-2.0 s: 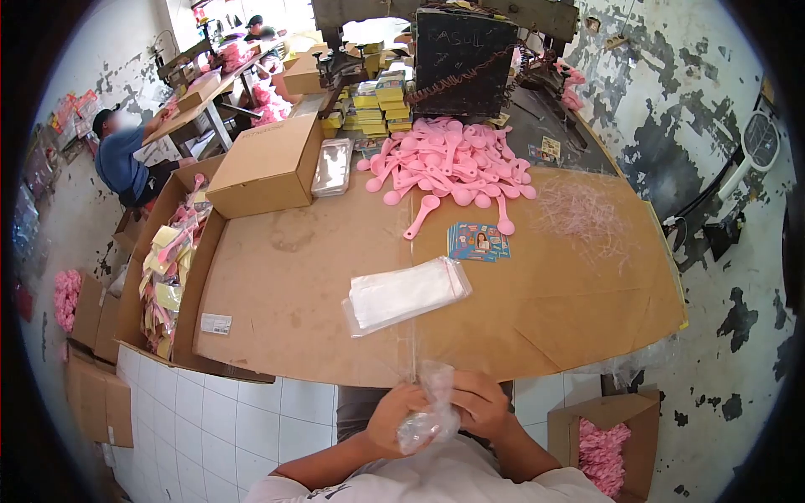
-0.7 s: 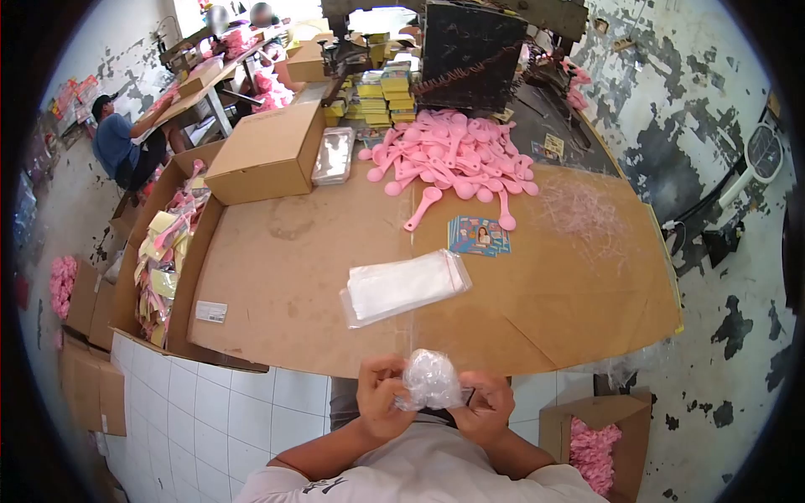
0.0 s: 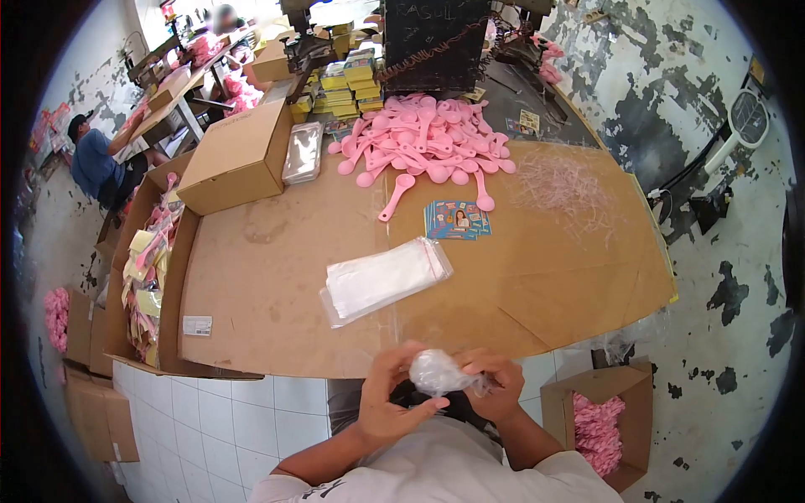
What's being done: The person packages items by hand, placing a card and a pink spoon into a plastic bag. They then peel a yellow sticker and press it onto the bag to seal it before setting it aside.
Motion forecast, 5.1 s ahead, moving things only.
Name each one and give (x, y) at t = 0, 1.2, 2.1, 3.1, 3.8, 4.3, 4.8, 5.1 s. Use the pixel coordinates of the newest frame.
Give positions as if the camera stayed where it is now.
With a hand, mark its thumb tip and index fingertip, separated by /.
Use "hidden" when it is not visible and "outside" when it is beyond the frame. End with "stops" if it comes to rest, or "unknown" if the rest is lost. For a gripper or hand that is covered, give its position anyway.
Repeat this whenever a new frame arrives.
crumpled clear plastic wrapper: (440, 373) (542, 353) (662, 318) hidden hidden hidden hidden hidden
blue picture card with yellow back: (459, 219) (459, 219) (459, 219) (459, 219) (459, 219) (457, 217) (433, 238) (428, 268)
left hand: (444, 400)/(417, 349) (458, 427)/(474, 374) (283, 340)/(272, 318) (293, 333)/(281, 310) (389, 263)/(382, 243) (379, 252)/(377, 244) (373, 247)/(380, 237) (363, 240)/(367, 238)
right hand: (451, 383)/(464, 369) (535, 355)/(547, 338) (668, 315)/(662, 307) (640, 301)/(646, 292) (472, 231)/(468, 210) (462, 212)/(464, 202) (444, 239)/(441, 233) (433, 260)/(427, 254)

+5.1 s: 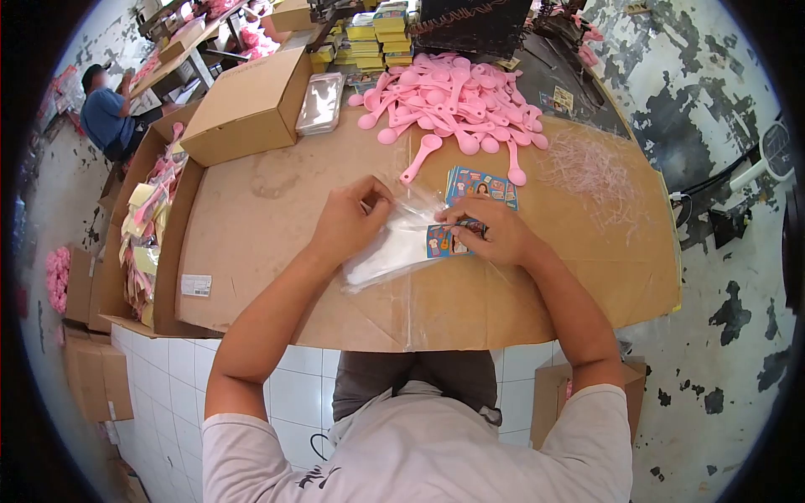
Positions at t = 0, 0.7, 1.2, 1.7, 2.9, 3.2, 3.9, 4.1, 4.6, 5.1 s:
clear self-seal plastic bag: (396, 239) (389, 244) (390, 253) (401, 257) (409, 258) (405, 254) (397, 271) (423, 248) (423, 262) (405, 273)
blue picture card with yellow back: (450, 239) (455, 216) (444, 227) (411, 255) (417, 251) (417, 252) (420, 271) (423, 269) (431, 264) (412, 275)
pink plastic spoon: (514, 165) (514, 165) (514, 165) (514, 165) (480, 201) (472, 195) (415, 268) (458, 252) hidden hidden
left hand: (382, 202)/(387, 200) (408, 205)/(412, 214) (416, 227)/(420, 228) (418, 226)/(423, 219) (424, 226)/(430, 214) (428, 231)/(433, 221) (423, 239)/(438, 216) (422, 238)/(436, 196) (421, 220)/(438, 201) (418, 231)/(420, 221)
right hand: (457, 231)/(452, 224) (466, 205)/(464, 191) (457, 217)/(453, 207) (448, 231)/(438, 219) (501, 166)/(495, 151) (500, 164)/(496, 149) (457, 236)/(445, 228) (466, 222)/(460, 211) (462, 185)/(466, 170) (435, 224)/(433, 207)

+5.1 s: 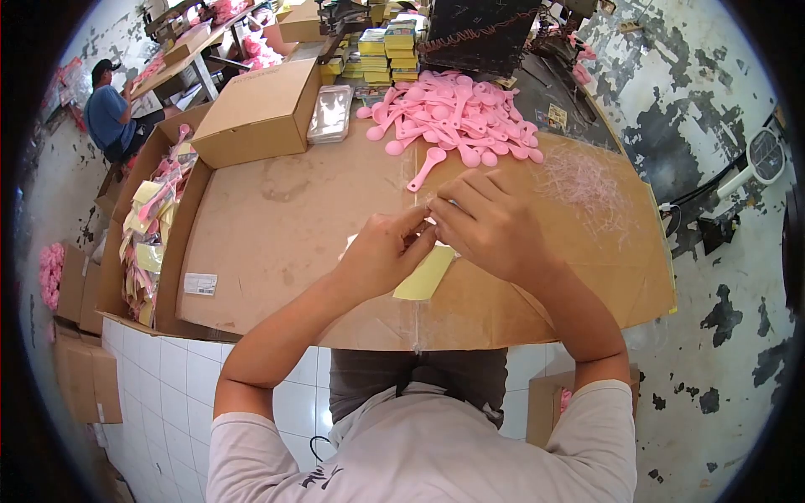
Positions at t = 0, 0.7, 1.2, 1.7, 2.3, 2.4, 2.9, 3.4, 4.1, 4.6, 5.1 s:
clear self-seal plastic bag: (425, 264) (431, 248) (430, 243) (444, 248) (442, 244) (441, 244) (439, 238) (166, 140) hidden hidden hidden
blue picture card with yellow back: (424, 273) (431, 257) (429, 252) (444, 249) (442, 244) (441, 244) (439, 238) (163, 144) hidden hidden hidden
pink plastic spoon: hidden hidden (437, 280) (449, 277) (445, 274) (445, 273) (444, 267) (178, 123) hidden hidden hidden
left hand: (431, 232)/(432, 223) (426, 211)/(428, 181) (418, 199)/(419, 171) (427, 220)/(436, 217) (420, 215)/(432, 210) (420, 216)/(432, 207) (430, 221)/(434, 202) (163, 176)/(172, 162) (158, 204)/(141, 206) (189, 176)/(171, 161) (180, 222)/(166, 198)
right hand: (447, 224)/(447, 208) (628, 181)/(631, 162) (446, 226)/(436, 203) (459, 216)/(451, 208) (469, 218)/(461, 213) (468, 219)/(459, 216) (457, 233)/(447, 211) (496, 197)/(495, 179) (499, 195)/(504, 184) (495, 191)/(502, 180) (494, 192)/(498, 178)

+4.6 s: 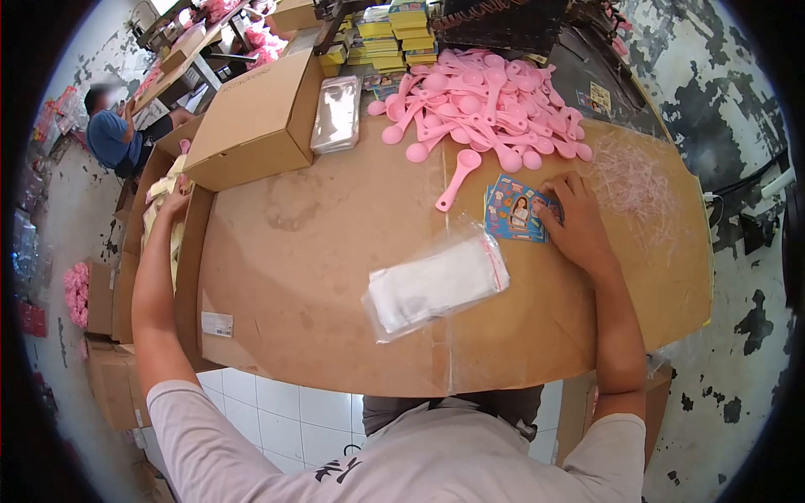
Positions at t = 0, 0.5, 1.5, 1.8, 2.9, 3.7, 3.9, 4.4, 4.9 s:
clear self-seal plastic bag: (436, 283) (436, 283) (436, 283) (436, 283) (439, 281) (435, 294) (433, 296) (435, 301) (431, 286)
blue picture card with yellow back: (521, 210) (521, 210) (521, 210) (521, 210) (532, 216) (509, 244) (513, 227) (488, 268) (448, 273)
left hand: (195, 194)/(175, 181) (193, 243)/(176, 220) (176, 281)/(183, 257) (158, 234)/(151, 222) (447, 243)/(443, 235) (464, 273)/(459, 223) (463, 269)/(458, 221) (473, 287)/(475, 239) (451, 251)/(455, 221)
right hand: (542, 207)/(549, 192) (540, 208)/(545, 190) (537, 207)/(544, 189) (539, 212)/(545, 195) (548, 203)/(548, 189) (532, 226)/(526, 210) (540, 216)/(536, 198) (504, 246)/(502, 222) (470, 209)/(452, 190)

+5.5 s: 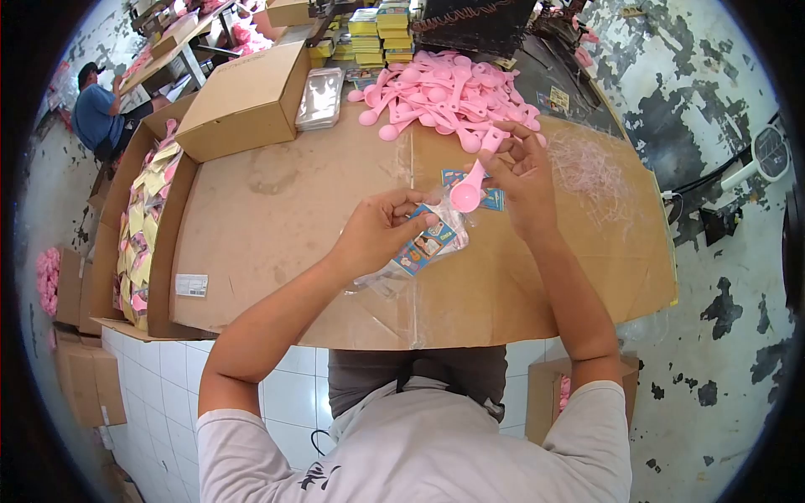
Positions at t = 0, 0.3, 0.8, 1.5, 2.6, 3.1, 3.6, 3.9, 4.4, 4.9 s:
clear self-seal plastic bag: (407, 248) (410, 255) (407, 259) (448, 216) (424, 262) (430, 264) (429, 273) (441, 245) (439, 236) (438, 230)
blue picture card with yellow back: (421, 243) (420, 253) (421, 260) hidden (424, 268) (424, 280) (426, 284) (440, 254) (437, 245) (438, 234)
pink plastic spoon: (477, 175) (458, 193) (416, 265) (460, 217) (405, 291) (404, 307) (402, 308) (434, 283) (433, 273) (431, 263)
left hand: (435, 217)/(441, 203) (436, 217)/(442, 210) (437, 224)/(448, 214) (443, 243)/(456, 199) (433, 228)/(435, 195) (437, 241)/(444, 204) (439, 241)/(442, 204) (431, 222)/(436, 194) (425, 198)/(432, 187) (422, 199)/(429, 191)
right hand: (482, 154)/(494, 126) (470, 172)/(480, 148) (453, 219)/(442, 205) (476, 212)/(468, 179) (447, 215)/(452, 199) (486, 179)/(492, 171) (455, 213)/(463, 203) (571, 154)/(563, 154) (483, 200)/(475, 182) (460, 205)/(452, 196)

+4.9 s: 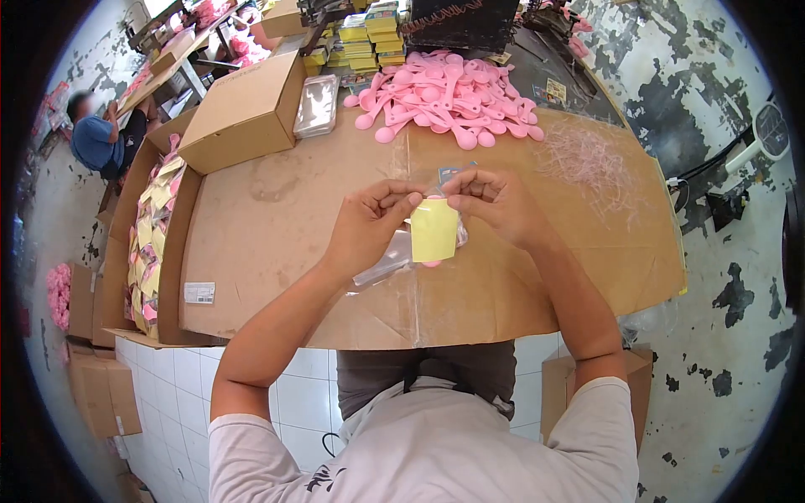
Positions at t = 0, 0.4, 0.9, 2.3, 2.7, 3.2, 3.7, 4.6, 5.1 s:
clear self-seal plastic bag: (387, 259) (387, 259) (387, 259) (407, 242) (405, 239) (389, 235) (402, 243) (407, 251) (401, 247)
blue picture card with yellow back: (462, 177) (462, 177) (462, 177) (481, 183) (475, 172) (449, 218) (472, 171) (426, 239) (414, 239)
left hand: (416, 198)/(423, 190) (417, 208)/(428, 198) (422, 208)/(431, 197) (409, 212)/(402, 202) (407, 199)/(409, 195) (390, 187)/(392, 179) (415, 197)/(412, 176) (427, 218)/(430, 192) (419, 214)/(422, 193)
right hand: (453, 201)/(445, 193) (465, 204)/(456, 198) (460, 207)/(453, 190) (483, 181)/(485, 165) (480, 174)/(481, 151) (458, 216)/(449, 197) (479, 174)/(477, 153) (444, 214)/(437, 201) (455, 135)/(454, 114)

